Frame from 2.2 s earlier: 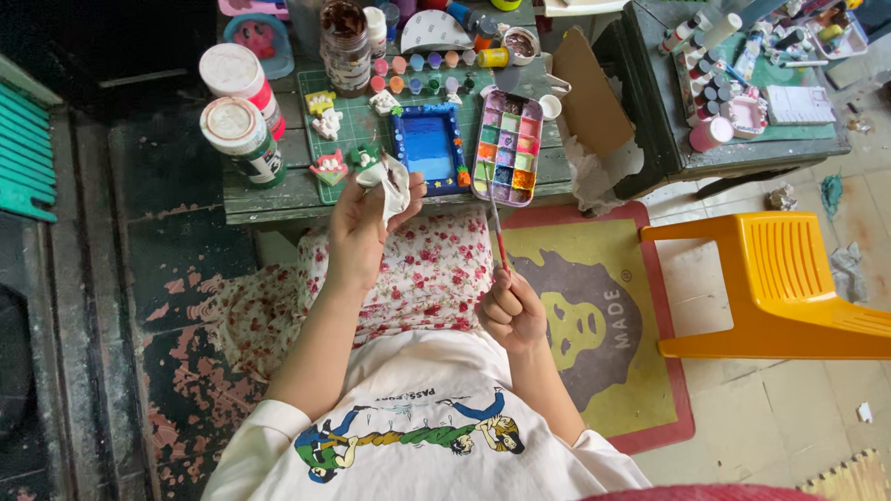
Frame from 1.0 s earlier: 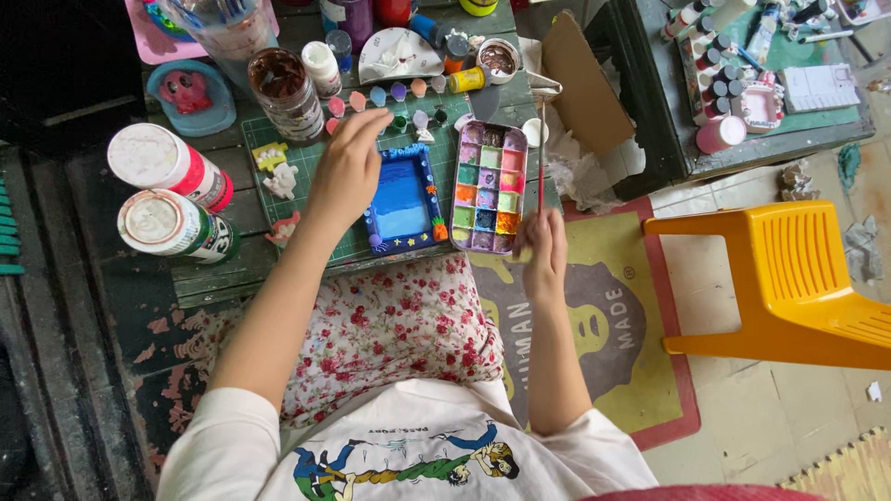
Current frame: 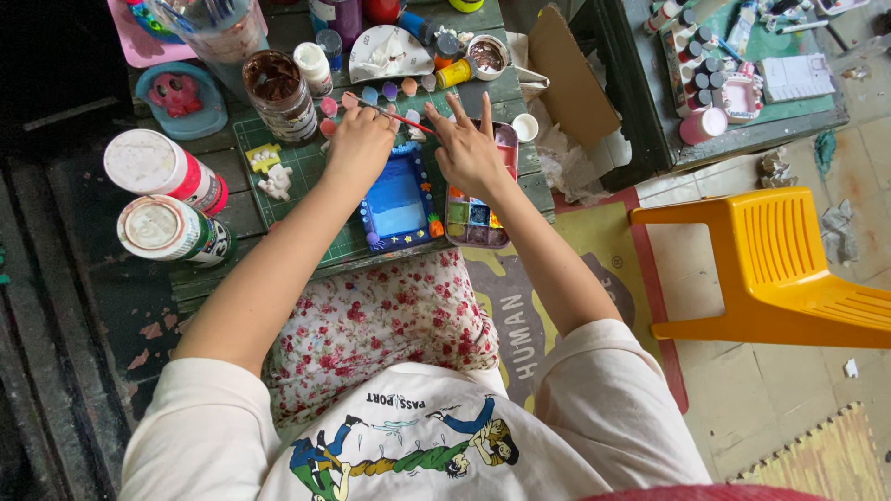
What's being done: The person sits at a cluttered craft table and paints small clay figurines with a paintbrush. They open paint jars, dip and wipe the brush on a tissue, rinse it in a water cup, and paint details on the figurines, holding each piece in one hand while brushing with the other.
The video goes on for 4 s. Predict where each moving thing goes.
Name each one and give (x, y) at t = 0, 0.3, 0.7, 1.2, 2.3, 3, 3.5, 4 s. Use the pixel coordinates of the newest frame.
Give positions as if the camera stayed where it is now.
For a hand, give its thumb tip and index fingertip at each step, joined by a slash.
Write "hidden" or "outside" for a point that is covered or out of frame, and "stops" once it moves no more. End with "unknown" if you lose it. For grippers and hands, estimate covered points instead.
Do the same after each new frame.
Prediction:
red-handled paintbrush: (401, 120) (418, 98) (335, 169) (343, 193) (522, 198) (506, 194) (561, 193) (568, 191)
pink and green clay figurine: (283, 233) (283, 233) (283, 233) (292, 226) (421, 240) (435, 245) (414, 229) (402, 216)
left hand: (390, 131)/(387, 128) (371, 124)/(396, 100) (248, 247)/(254, 224) (307, 252)/(267, 219) (423, 264)/(397, 215) (423, 250)/(432, 228) (385, 229)/(415, 215) (374, 216)/(402, 200)
right hand: (444, 149)/(433, 108) (446, 128)/(443, 116) (347, 238)/(369, 203) (336, 237)/(345, 209) (523, 248)/(491, 250) (457, 249)/(486, 257) (560, 237)/(566, 209) (590, 205)/(573, 201)

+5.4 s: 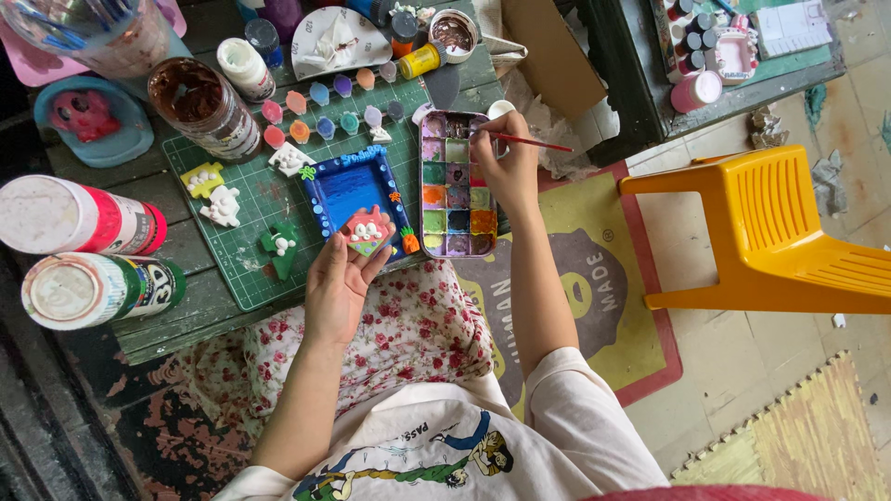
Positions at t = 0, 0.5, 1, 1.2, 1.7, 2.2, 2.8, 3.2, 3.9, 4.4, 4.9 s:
red-handled paintbrush: (518, 139) (512, 139) (545, 209) (532, 285) (503, 411) (512, 461) (507, 475) (504, 474) (503, 469) stops
pink and green clay figurine: (366, 232) (365, 231) (374, 228) (382, 249) (381, 322) (384, 357) (381, 361) (380, 362) stops
left hand: (334, 237)/(364, 214) (334, 236)/(362, 213) (337, 240)/(363, 201) (342, 266)/(364, 211) (335, 365)/(371, 275) (339, 409)/(381, 313) (335, 416)/(381, 316) (332, 417)/(378, 317) (331, 418)/(375, 320) (330, 415)/(374, 319) (326, 411)/(371, 317)
right hand: (482, 133)/(487, 134) (479, 132)/(486, 133) (512, 201)/(516, 200) (501, 278)/(504, 267) (460, 394)/(471, 376) (463, 441)/(478, 418) (453, 454)/(475, 427) (446, 454)/(472, 429) (444, 449)/(467, 425) stops

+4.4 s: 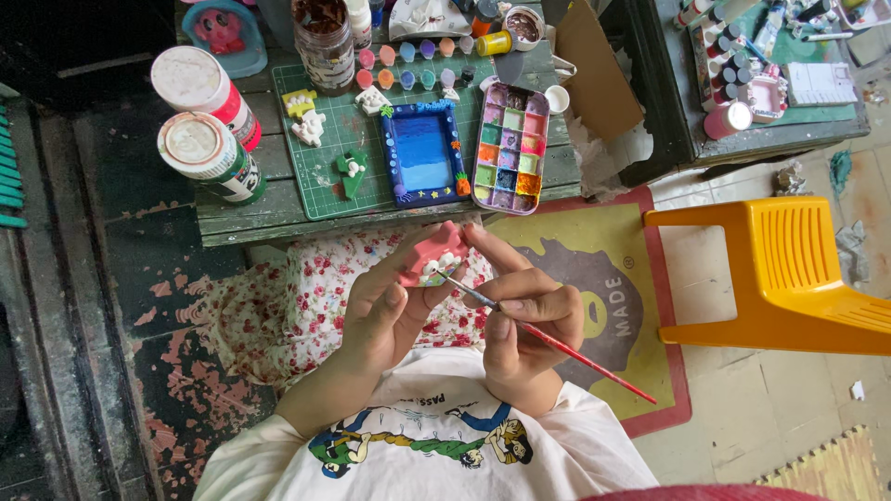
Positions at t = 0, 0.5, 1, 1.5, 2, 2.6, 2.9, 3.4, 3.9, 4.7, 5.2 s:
right hand: (498, 313)/(517, 302) (495, 310)/(512, 303) (499, 311)/(517, 300) (504, 311)/(520, 300) (502, 309)/(518, 299) (505, 309)/(518, 299) (504, 308)/(517, 299) (517, 307)/(529, 297) (511, 314)/(529, 303) (503, 313)/(521, 301) (503, 311)/(518, 300)

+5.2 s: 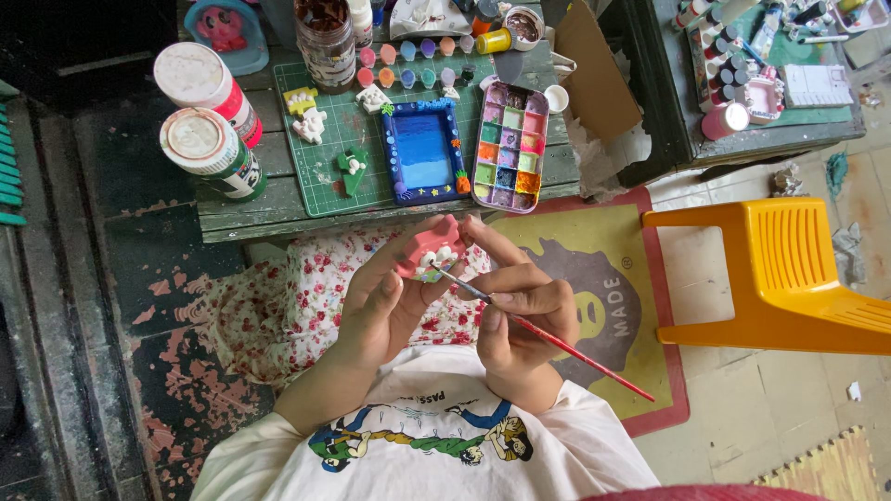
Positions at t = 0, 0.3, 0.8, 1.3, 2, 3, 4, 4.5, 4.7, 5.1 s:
red-handled paintbrush: (543, 333) (543, 331) (543, 329) (543, 329) (544, 328) (546, 326) (624, 193) (566, 132) stops
pink and green clay figurine: (433, 252) (433, 252) (433, 251) (433, 251) (433, 251) (434, 250) (400, 189) (408, 182) stops
left hand: (389, 276)/(432, 219) (390, 275)/(432, 221) (389, 275)/(432, 219) (388, 274)/(433, 220) (387, 275)/(431, 220) (389, 274)/(432, 217) (367, 188)/(402, 159) (380, 180)/(406, 156) stops
right hand: (495, 304)/(510, 294) (495, 304)/(510, 294) (494, 306)/(512, 294) (495, 303)/(512, 293) (496, 303)/(513, 293) (496, 299)/(512, 289) (599, 170)/(601, 167) (542, 125)/(549, 123) stops

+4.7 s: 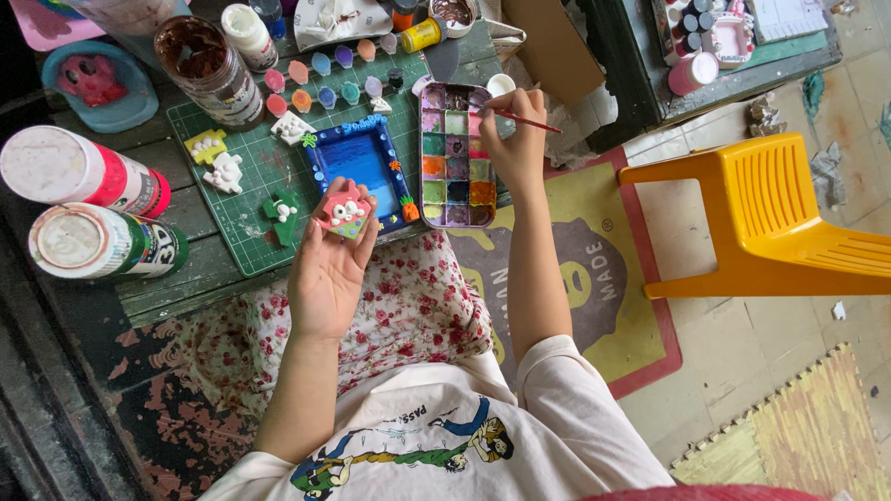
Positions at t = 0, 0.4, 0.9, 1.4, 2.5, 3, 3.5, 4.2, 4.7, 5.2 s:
red-handled paintbrush: (515, 117) (511, 118) (542, 212) (483, 341) (481, 370) (484, 367) (485, 366) (486, 361) stops
pink and green clay figurine: (345, 213) (343, 213) (349, 225) (355, 290) (354, 311) stops
left hand: (311, 221)/(339, 183) (309, 221)/(340, 183) (308, 236)/(341, 187) (309, 313)/(346, 245) (311, 339)/(347, 265) (307, 342)/(343, 266) (308, 339)/(344, 264) (312, 341)/(348, 265) stops
right hand: (488, 114)/(494, 111) (487, 116)/(493, 113) (506, 196)/(504, 194) (447, 319)/(465, 314) (441, 350)/(464, 335) (442, 347)/(462, 334) (441, 346)/(460, 333) (446, 342)/(468, 331) stops

